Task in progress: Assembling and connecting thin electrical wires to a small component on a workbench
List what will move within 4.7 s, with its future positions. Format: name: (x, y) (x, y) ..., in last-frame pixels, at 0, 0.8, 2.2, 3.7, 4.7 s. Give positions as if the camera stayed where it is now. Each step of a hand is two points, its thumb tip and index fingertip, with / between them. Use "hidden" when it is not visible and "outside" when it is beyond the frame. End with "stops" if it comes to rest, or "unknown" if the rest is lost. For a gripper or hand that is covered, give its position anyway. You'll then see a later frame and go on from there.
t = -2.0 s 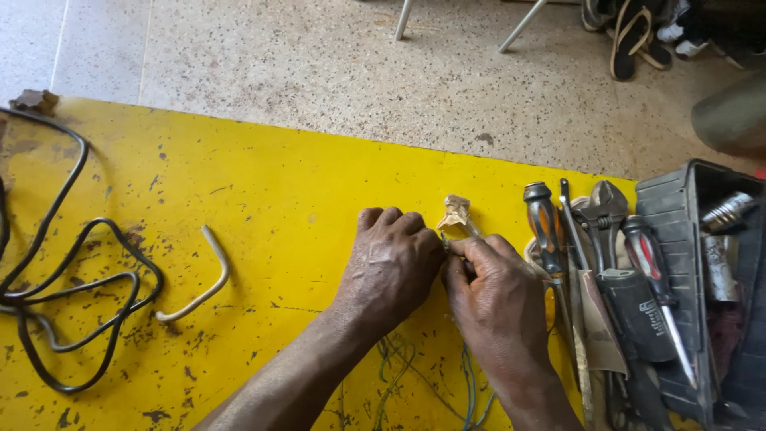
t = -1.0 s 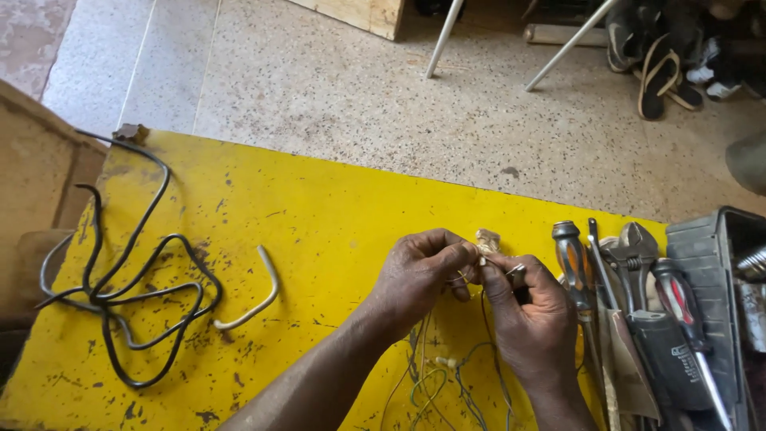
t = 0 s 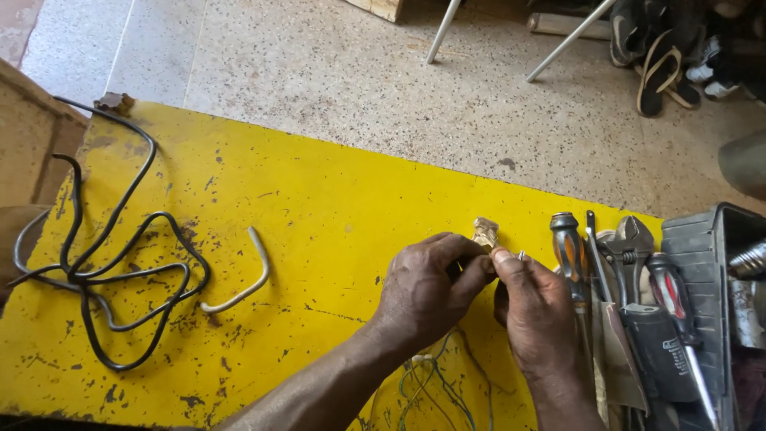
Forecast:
bundle of thin coloured wires: (429, 358) (442, 344) (433, 344) stops
small metal cutter: (522, 257) (532, 260) (521, 262) (523, 266) (507, 273)
left hand: (490, 262)/(484, 263) (484, 251)/(479, 257) (474, 244)/(471, 259) (479, 249)/(460, 272) (463, 246)/(456, 252)
right hand: (500, 257)/(498, 282) (495, 252)/(500, 241) (495, 256)/(481, 251) (502, 257)/(488, 259) (482, 263)/(484, 265)

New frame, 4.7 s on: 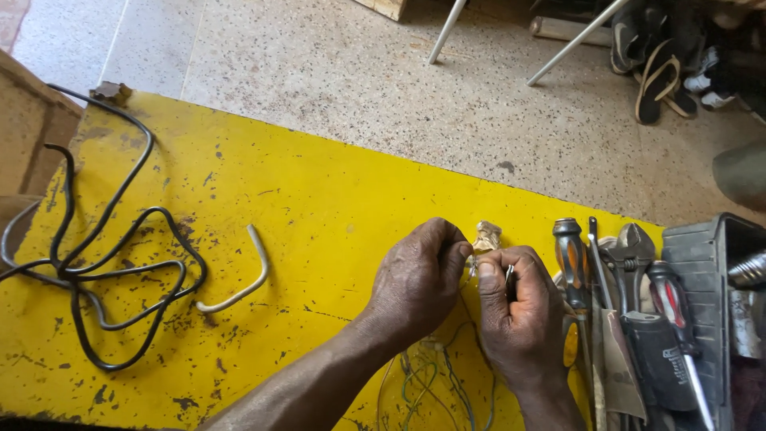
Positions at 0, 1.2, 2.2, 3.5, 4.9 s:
small metal cutter: (510, 277) (519, 275) (525, 277) (515, 285) (536, 284)
left hand: (465, 248)/(458, 254) (474, 266)/(475, 269) (472, 266)/(471, 276) (467, 262)/(459, 271) (470, 247)/(479, 262)
right hand: (485, 266)/(486, 268) (493, 267)/(487, 256) (496, 262)/(492, 262) (487, 269)/(483, 268) (508, 263)/(502, 260)

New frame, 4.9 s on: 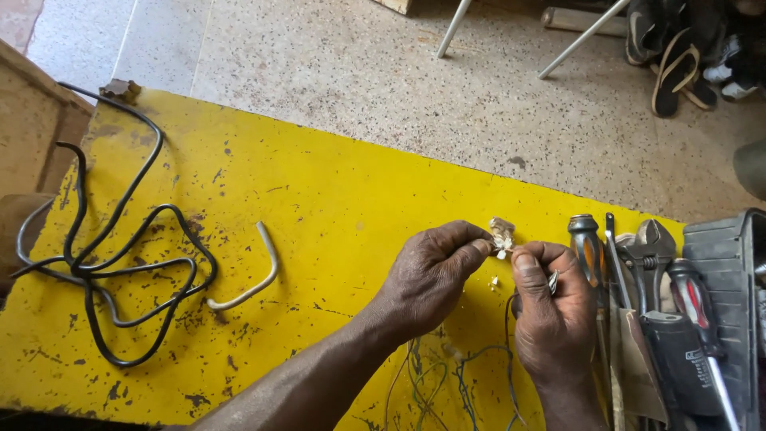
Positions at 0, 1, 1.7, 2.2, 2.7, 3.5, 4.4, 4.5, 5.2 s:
bundle of thin coloured wires: (455, 353) (455, 362) (462, 356) (486, 342) (468, 344) (453, 348) (456, 356) stops
small metal cutter: (553, 283) (556, 295) (560, 289) (614, 287) (578, 286) (548, 286) stops
left hand: (484, 245)/(493, 260) (481, 237)/(480, 257) (478, 247)/(484, 271) (461, 261)/(465, 252) (474, 232)/(479, 245) (492, 255)/(482, 258) (482, 246)/(494, 249) (490, 252)/(495, 248) (485, 255)/(493, 223)
right hand: (524, 261)/(516, 258) (512, 266)/(504, 274) (528, 259)/(524, 256) (587, 250)/(587, 251) (546, 251)/(546, 247) (513, 257)/(518, 250) (511, 258)/(508, 250) stops

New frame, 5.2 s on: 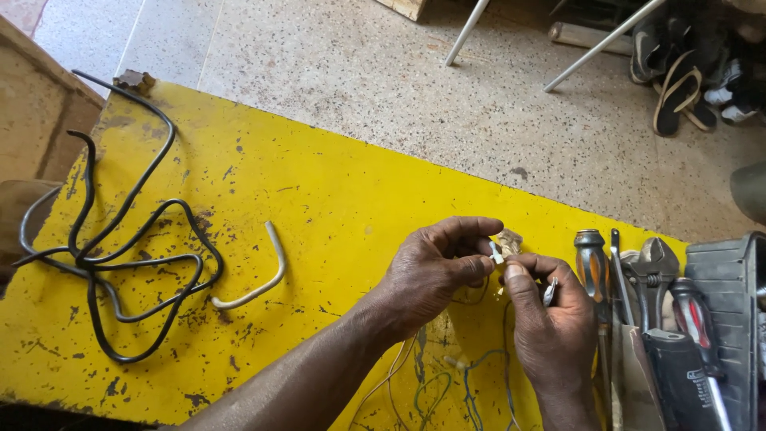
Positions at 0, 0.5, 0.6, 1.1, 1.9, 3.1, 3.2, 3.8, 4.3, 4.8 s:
small metal cutter: (549, 292) (543, 293) (544, 293) (542, 289) (563, 283) (550, 293) (549, 292) (554, 295) stops
left hand: (491, 263)/(500, 231) (498, 262)/(503, 244) (498, 263)/(502, 248) (491, 260)/(493, 260) (485, 249)/(490, 252) (493, 263)/(494, 278) (494, 262)/(498, 276) (492, 280)/(494, 275) (490, 267)/(497, 273) (491, 268)/(486, 271)
right hand: (515, 268)/(512, 263) (510, 270)/(507, 258) (516, 269)/(509, 261) (516, 268)/(501, 269) (527, 273)/(537, 255) (520, 271)/(514, 261) (519, 271)/(511, 261) (520, 271)/(516, 267) stops

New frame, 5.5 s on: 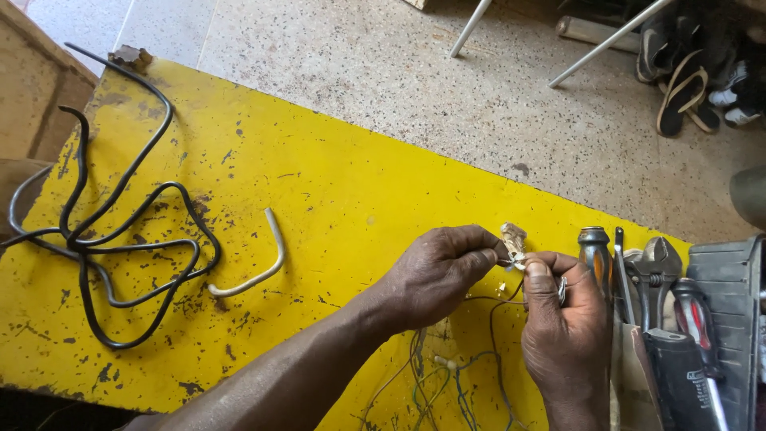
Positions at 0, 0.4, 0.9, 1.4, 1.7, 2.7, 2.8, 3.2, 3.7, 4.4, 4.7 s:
bundle of thin coloured wires: (450, 364) (450, 363) (463, 347) (466, 338) (443, 350) (472, 362) (471, 364) (470, 362) (470, 359) (468, 364) (472, 368)
small metal cutter: (561, 290) (562, 286) (599, 290) (630, 299) (593, 312) (593, 312) (588, 311) (583, 306) (587, 309) (581, 308) (575, 309)
left hand: (492, 255)/(506, 261) (491, 260)/(511, 267) (490, 274)/(488, 290) (429, 190)/(436, 193) (453, 221)/(453, 146) (502, 228)/(524, 242) (493, 220)/(518, 240) (485, 214)/(503, 244) (480, 210)/(486, 256) (507, 267)/(505, 224) (499, 270)/(502, 261)
right hand: (536, 267)/(531, 263) (537, 262)/(533, 262) (578, 265)/(577, 258) (608, 266)/(611, 262) (559, 272)/(564, 271) (552, 282)/(543, 270) (553, 281)/(543, 272) (550, 278)/(542, 276) (546, 284)/(539, 288) (549, 281)/(535, 283) (541, 288)/(520, 288)

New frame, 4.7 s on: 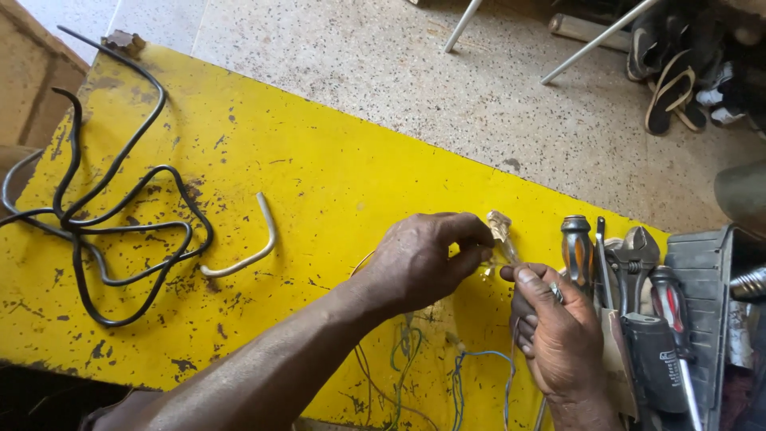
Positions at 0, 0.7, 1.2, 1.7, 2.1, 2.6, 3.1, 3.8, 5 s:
small metal cutter: (557, 292) (530, 275) (484, 286) (501, 291) (456, 307) (489, 287) (476, 276) (467, 274) (466, 274)
left hand: (485, 254)/(488, 245) (472, 261)/(456, 254) (460, 257)/(458, 258) (463, 251)/(449, 261) (459, 254)/(447, 264) (453, 274)/(451, 263) (451, 267)/(454, 266) (449, 257)/(439, 265) (455, 263)/(441, 266)
right hand: (525, 272)/(505, 273) (509, 286)/(509, 257) (484, 299)/(480, 285) (503, 303)/(500, 292) (457, 315)/(451, 309) (497, 292)/(491, 284) (475, 292)/(476, 266) (467, 285)/(469, 271) (472, 284)/(467, 268)

